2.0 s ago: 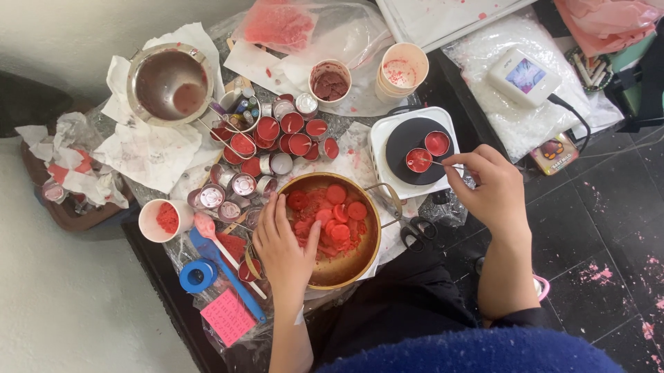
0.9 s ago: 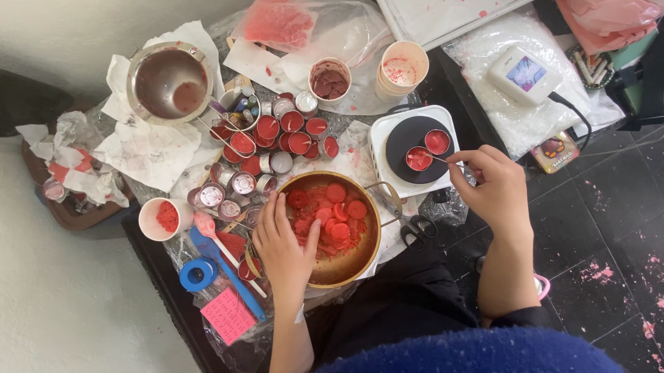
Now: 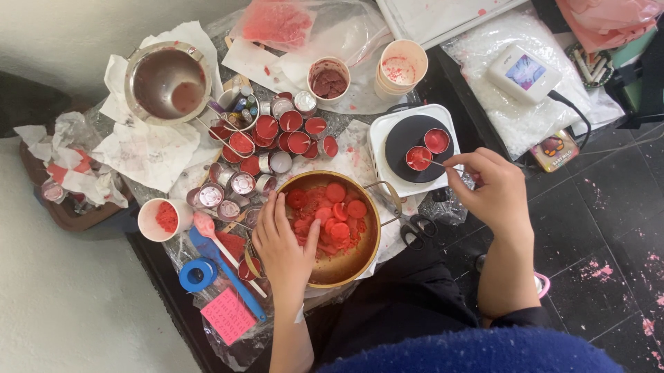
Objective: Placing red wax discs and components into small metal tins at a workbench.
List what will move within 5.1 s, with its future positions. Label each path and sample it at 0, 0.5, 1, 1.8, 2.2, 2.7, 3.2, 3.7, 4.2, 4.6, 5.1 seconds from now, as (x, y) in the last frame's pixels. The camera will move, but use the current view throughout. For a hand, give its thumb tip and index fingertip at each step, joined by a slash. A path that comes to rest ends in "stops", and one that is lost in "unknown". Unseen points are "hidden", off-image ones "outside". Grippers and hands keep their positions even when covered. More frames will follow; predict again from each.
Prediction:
pink-handled metal pick: (459, 169) (458, 170) (460, 170) (468, 166) (471, 159) (487, 151) (480, 147) (477, 145) (470, 153) (479, 148) (480, 150)
right hand: (451, 171)/(449, 162) (453, 171)/(451, 162) (454, 171)/(452, 162) (462, 164)/(463, 156) (468, 164)/(461, 157) (481, 154)/(473, 143) (481, 144)/(467, 143) (478, 142)/(465, 143) (468, 151)/(455, 151) (480, 146)/(467, 148) (481, 148)/(468, 149)

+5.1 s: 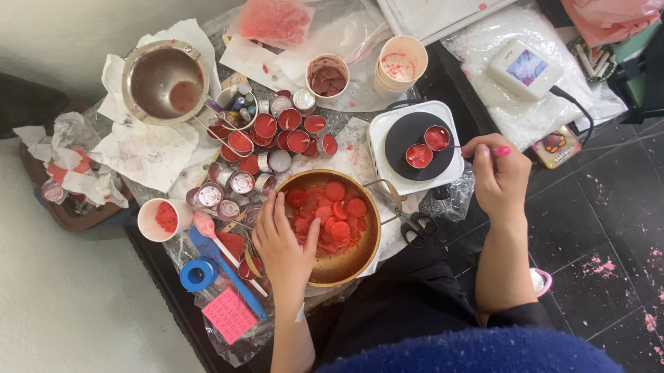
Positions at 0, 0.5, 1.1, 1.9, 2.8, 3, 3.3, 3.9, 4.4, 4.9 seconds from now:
pink-handled metal pick: (480, 148) (481, 146) (472, 144) (392, 241) (407, 240) (413, 235) (442, 208) (475, 146) (480, 151) (475, 149)
right hand: (481, 146)/(468, 146) (482, 143)/(467, 144) (472, 140)/(457, 141) (393, 246)/(392, 239) (410, 241)/(410, 240) (416, 233)/(416, 236) (446, 202)/(434, 201) (481, 142)/(472, 144) (489, 143)/(474, 148) (483, 142)/(470, 147)

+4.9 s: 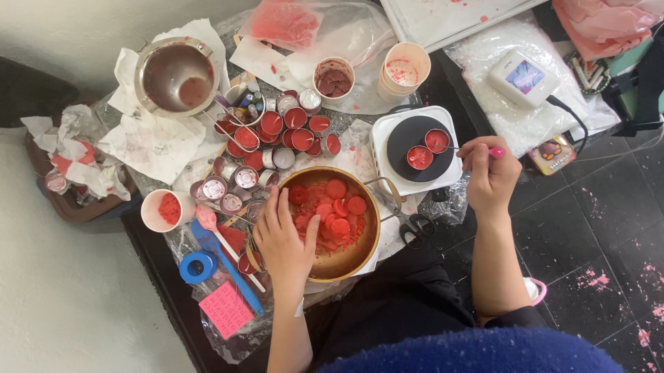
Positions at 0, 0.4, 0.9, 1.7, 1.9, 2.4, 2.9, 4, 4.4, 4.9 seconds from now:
pink-handled metal pick: (475, 150) (482, 147) (473, 150) (471, 151) (476, 153) (457, 161) (456, 164) (462, 166) (463, 167) (360, 216)
left hand: (317, 215)/(282, 189) (317, 215)/(283, 189) (318, 215)/(283, 190) (319, 215)/(283, 190) (318, 215)/(283, 190) (318, 215)/(284, 189) (318, 215)/(284, 190) (319, 215)/(284, 189) (318, 215)/(284, 190) (256, 247)/(247, 234)
right hand: (483, 143)/(471, 147) (489, 140)/(479, 144) (479, 142)/(466, 147) (474, 143)/(463, 148) (482, 146)/(470, 149) (459, 156)/(447, 160) (457, 158)/(447, 162) (466, 160)/(454, 163) (473, 161)/(461, 162) (359, 214)/(353, 210)

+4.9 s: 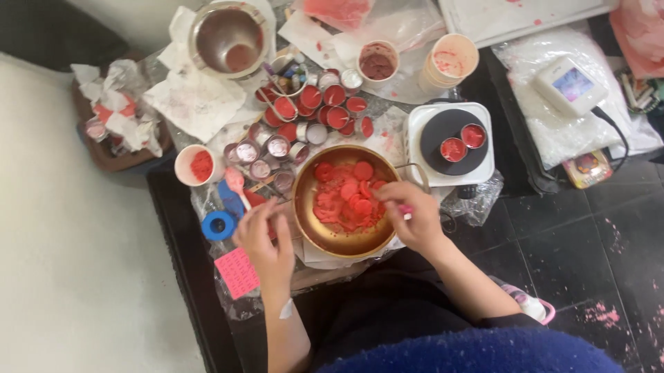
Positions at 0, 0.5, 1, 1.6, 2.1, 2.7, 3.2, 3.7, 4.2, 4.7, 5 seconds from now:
pink-handled metal pick: (390, 203) (358, 210) (350, 213) (343, 202) (319, 204) (315, 209) (314, 207) (313, 206) (309, 205) stops
metal tweezers: hidden hidden (247, 199) (335, 221) (368, 227) (483, 169) (485, 168) (480, 168) (452, 185) (384, 191) (383, 187)
small metal tealight tin: (453, 149) (453, 149) (453, 149) (453, 149) (453, 149) (453, 149) (453, 149) (457, 153) (419, 168) (349, 195) (351, 189)
left hand: (284, 216)/(277, 203) (270, 207)/(261, 205) (260, 198)/(253, 201) (352, 216)/(343, 211) (307, 200)/(318, 200) (306, 202)/(314, 202) (306, 202)/(313, 201) (308, 202)/(315, 203) (302, 200)/(310, 201) (301, 201)/(308, 203) (296, 201)/(304, 201)
right hand: (390, 201)/(384, 195) (353, 212)/(350, 208) (349, 215)/(338, 210) (351, 220)/(343, 210) (360, 234)/(352, 224) (468, 166)/(481, 160) (466, 165)/(478, 159) (463, 165)/(472, 161) (429, 183)/(435, 179) (378, 191)/(379, 191) (377, 183)/(378, 186)

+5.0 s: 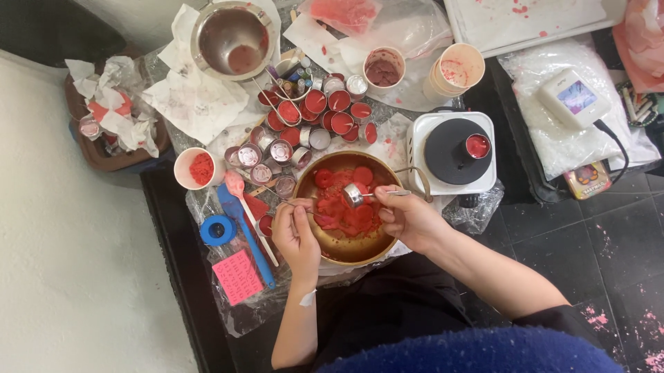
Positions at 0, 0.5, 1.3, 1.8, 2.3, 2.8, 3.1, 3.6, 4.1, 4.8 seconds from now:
pink-handled metal pick: (308, 212) (308, 213) (310, 212) (311, 217) (308, 217) (296, 220) (296, 218) (332, 199) (349, 203) (352, 204)
metal tweezers: (386, 194) (385, 190) (387, 187) (389, 194) (374, 182) (264, 182) (272, 181) (466, 166) (513, 170) (510, 171)
small metal tealight tin: (354, 195) (354, 186) (361, 178) (360, 188) (335, 185) (253, 179) (260, 178) (280, 153) stops
left hand: (299, 207)/(307, 207) (303, 207)/(310, 208) (311, 207)/(317, 209) (317, 208)/(320, 210) (311, 212)/(317, 214) (300, 222)/(309, 223) (302, 220)/(311, 221) (333, 203)/(340, 204) (351, 208)/(358, 209) (353, 209)/(360, 210)
right hand: (380, 190)/(380, 193) (384, 186)/(384, 190) (393, 179)/(387, 185) (393, 185)/(388, 192) (370, 179)/(375, 177) (262, 194)/(262, 185) (271, 195)/(271, 182) (454, 168)/(467, 160) (495, 164)/(509, 162) (492, 165)/(506, 165)

